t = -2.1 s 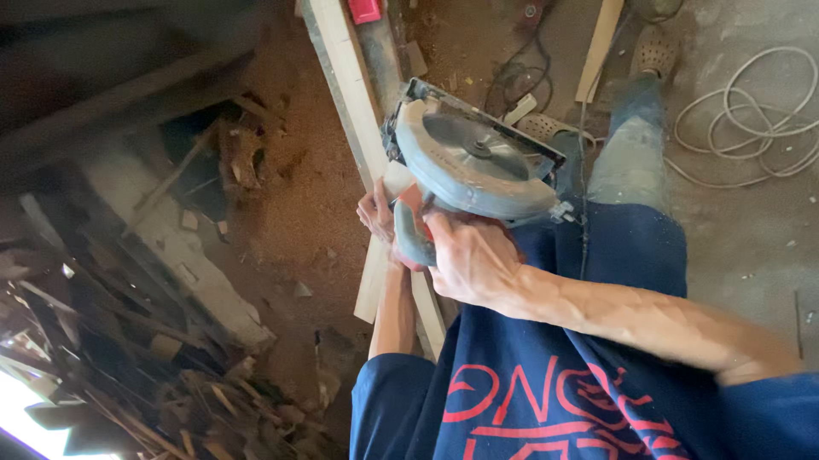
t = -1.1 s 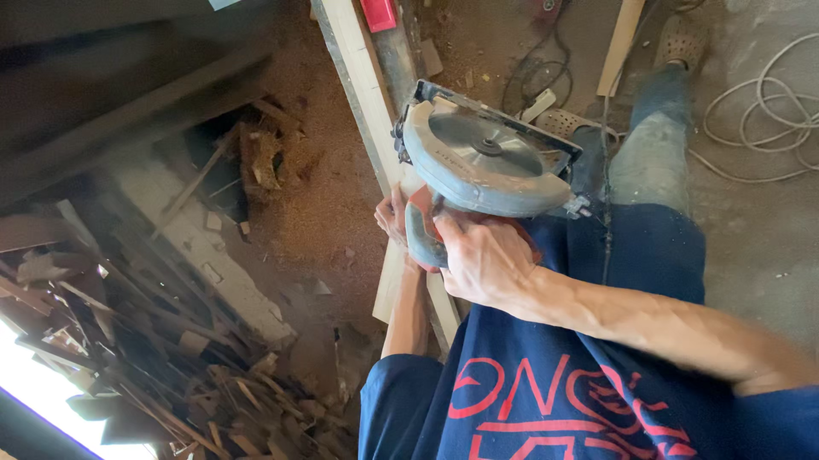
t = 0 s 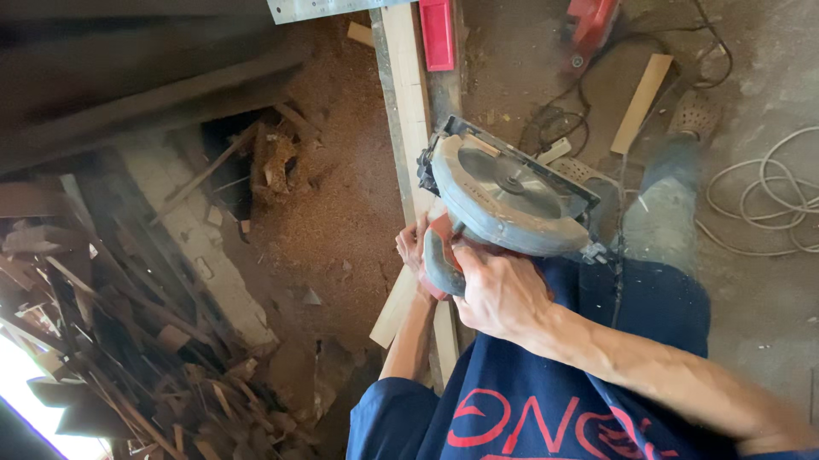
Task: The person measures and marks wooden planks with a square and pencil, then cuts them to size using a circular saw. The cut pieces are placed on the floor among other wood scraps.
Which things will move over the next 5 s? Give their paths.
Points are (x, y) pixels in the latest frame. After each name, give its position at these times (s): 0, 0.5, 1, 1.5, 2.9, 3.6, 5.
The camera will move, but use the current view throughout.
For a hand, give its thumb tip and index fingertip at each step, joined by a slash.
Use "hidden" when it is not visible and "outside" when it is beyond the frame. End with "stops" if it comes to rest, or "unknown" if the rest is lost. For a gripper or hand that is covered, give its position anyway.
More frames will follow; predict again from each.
circular saw: (503, 204) (487, 195) (461, 198) (564, 204) outside outside outside
short pale wooden plank: (409, 279) (405, 281) (410, 289) (437, 250) (769, 28) (748, 149) outside
dark pencil: hidden hidden hidden hidden outside (649, 203) outside
left hand: (449, 235)/(425, 214) (442, 236)/(431, 220) (446, 243)/(429, 224) (468, 227)/(438, 210) outside (644, 195)/(669, 183) outside
right hand: (457, 288)/(456, 248) (445, 280)/(443, 241) (430, 273)/(432, 239) (571, 250)/(575, 212) outside outside outside

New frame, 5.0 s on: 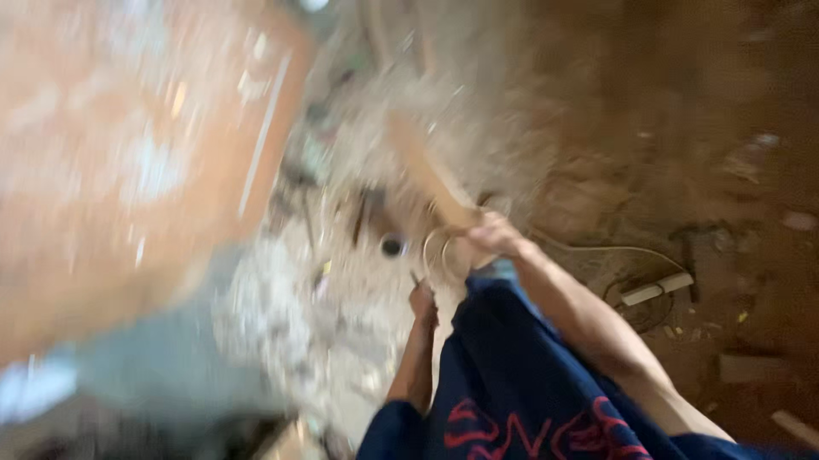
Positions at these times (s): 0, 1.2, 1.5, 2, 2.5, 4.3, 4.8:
short pale wooden plank: (442, 189) (470, 101) (470, 101) hidden hidden hidden hidden
dark pencil: (415, 279) (776, 131) (768, 119) outside outside hidden outside
left hand: (424, 273)/(433, 283) (758, 35)/(738, 32) outside (720, 7)/outside (758, 92)/(803, 64) outside outside
right hand: (460, 231)/(472, 212) (745, 144)/(731, 159) (748, 126)/(730, 144) (816, 92)/(785, 115) outside unknown

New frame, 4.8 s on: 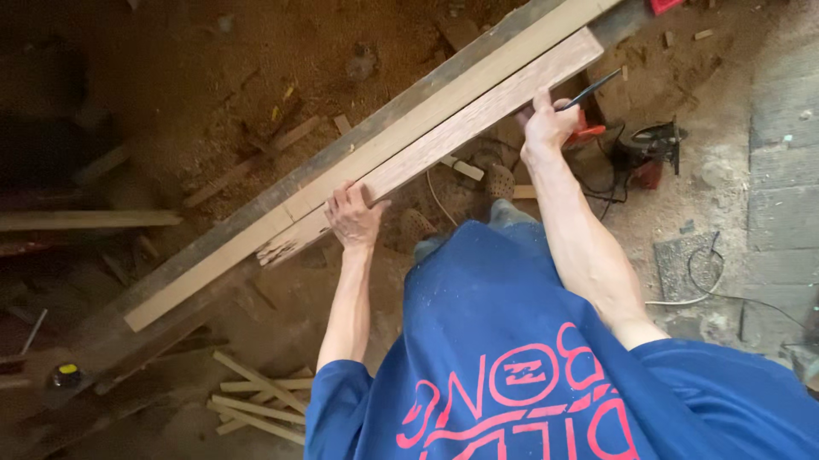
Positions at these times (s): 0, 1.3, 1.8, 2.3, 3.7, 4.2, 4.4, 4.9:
pinkish plank with a damaged end: (435, 144) (406, 175) (410, 173) (419, 165) (469, 152) stops
dark pencil: (589, 89) hidden hidden hidden (579, 110) (581, 112) (584, 109) (586, 102)
left hand: (389, 203)/(361, 182) (384, 191)/(375, 174) (396, 199)/(378, 174) (384, 197)/(378, 175) (385, 199)/(381, 201) (391, 222)/(383, 190) (388, 218)/(382, 188) (386, 213)/(376, 189)

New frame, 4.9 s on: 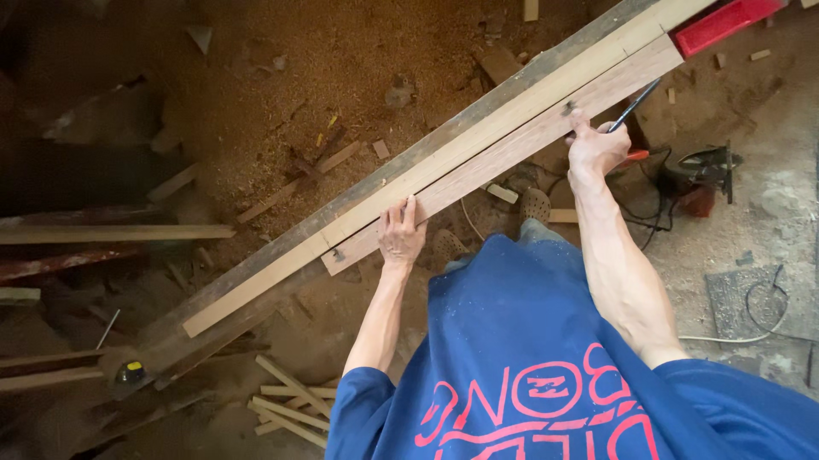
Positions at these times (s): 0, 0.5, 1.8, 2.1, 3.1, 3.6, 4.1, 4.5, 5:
pinkish plank with a damaged end: (504, 155) (482, 166) (468, 176) (466, 174) (469, 176) (469, 172) (492, 159) stops
red-handled try square: (727, 22) (727, 22) (704, 45) (700, 45) (683, 83) (639, 120) (596, 155) (461, 173) (404, 205)
dark pencil: (633, 106) (595, 108) (761, 44) (755, 38) hidden hidden hidden (519, 141) (448, 200)
left hand: (422, 219)/(412, 196) (465, 199)/(446, 171) (452, 201)/(443, 174) (451, 203)/(442, 175) (446, 202)/(441, 179) (461, 185)/(456, 166) (449, 196)/(442, 175) (484, 222)/(452, 195) (440, 225)/(416, 217)
right hand: (576, 109)/(594, 127) (548, 123)/(568, 141) (693, 67)/(725, 62) (687, 72)/(715, 60) (699, 86)/(722, 78) unknown

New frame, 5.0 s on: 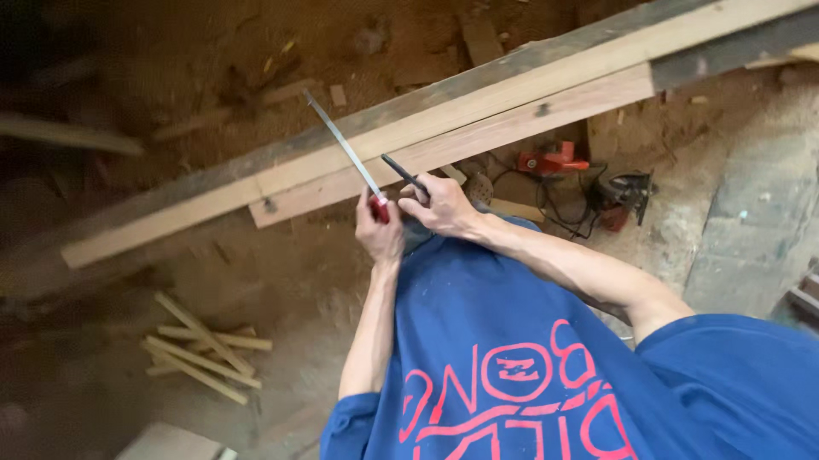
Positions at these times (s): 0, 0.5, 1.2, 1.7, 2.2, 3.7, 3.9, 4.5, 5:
pinkish plank with a damaged end: (458, 143) (458, 143) (426, 160) (428, 160) (435, 163) (448, 175) (433, 166) (419, 160) (415, 165)
red-handled try square: (358, 169) (385, 151) (602, 104) (603, 97) (606, 96) (312, 198) (301, 186) (293, 186) (292, 191)
dark pencil: (404, 175) (452, 148) (654, 146) (655, 144) (661, 143) (331, 181) (332, 174) (336, 155) (336, 159)
left hand: (390, 200)/(366, 187) (417, 192)/(396, 178) (568, 174)/(603, 115) (568, 160)/(603, 119) (576, 163)/(611, 117) (331, 235)/(332, 235) (328, 221)/(329, 222) (321, 215)/(326, 216) (320, 218)/(325, 218)
right hand: (403, 200)/(421, 197) (441, 188)/(456, 173) (601, 141)/(615, 161) (602, 134)/(615, 157) (611, 132)/(623, 157) (340, 216)/(351, 201) (341, 204)/(355, 194) (347, 190)/(360, 180) (346, 191)/(359, 180)

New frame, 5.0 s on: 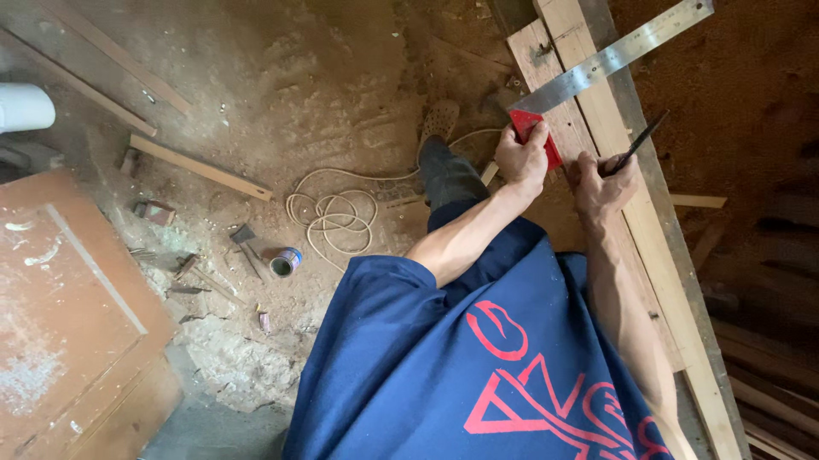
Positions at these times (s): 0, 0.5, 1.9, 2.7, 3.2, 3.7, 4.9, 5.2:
pinkish plank with a damaged end: (604, 211) (609, 215) (563, 171) (623, 210) (650, 184) (647, 186) (688, 113) (684, 120)
red-handled try square: (576, 80) (580, 85) (582, 90) (749, 210) (740, 192) (724, 194) (703, 196) (706, 194)
dark pencil: (636, 143) (641, 146) hidden (768, 225) (744, 213) (729, 213) (726, 205) (729, 202)
left hand: (543, 121)/(533, 121) (547, 126)/(536, 129) (526, 143)/(526, 142) (603, 147)/(553, 137) (621, 112)/(575, 118) (631, 116)/(580, 107) (715, 10)/(689, 32) (703, 7)/(687, 22)
right hand: (586, 153)/(606, 169) (591, 157)/(609, 173) (525, 117)/(526, 115) (708, 214)/(723, 225) (696, 203)/(695, 212) (680, 205)/(685, 219) (669, 220)/(676, 224) (671, 217)/(680, 221)

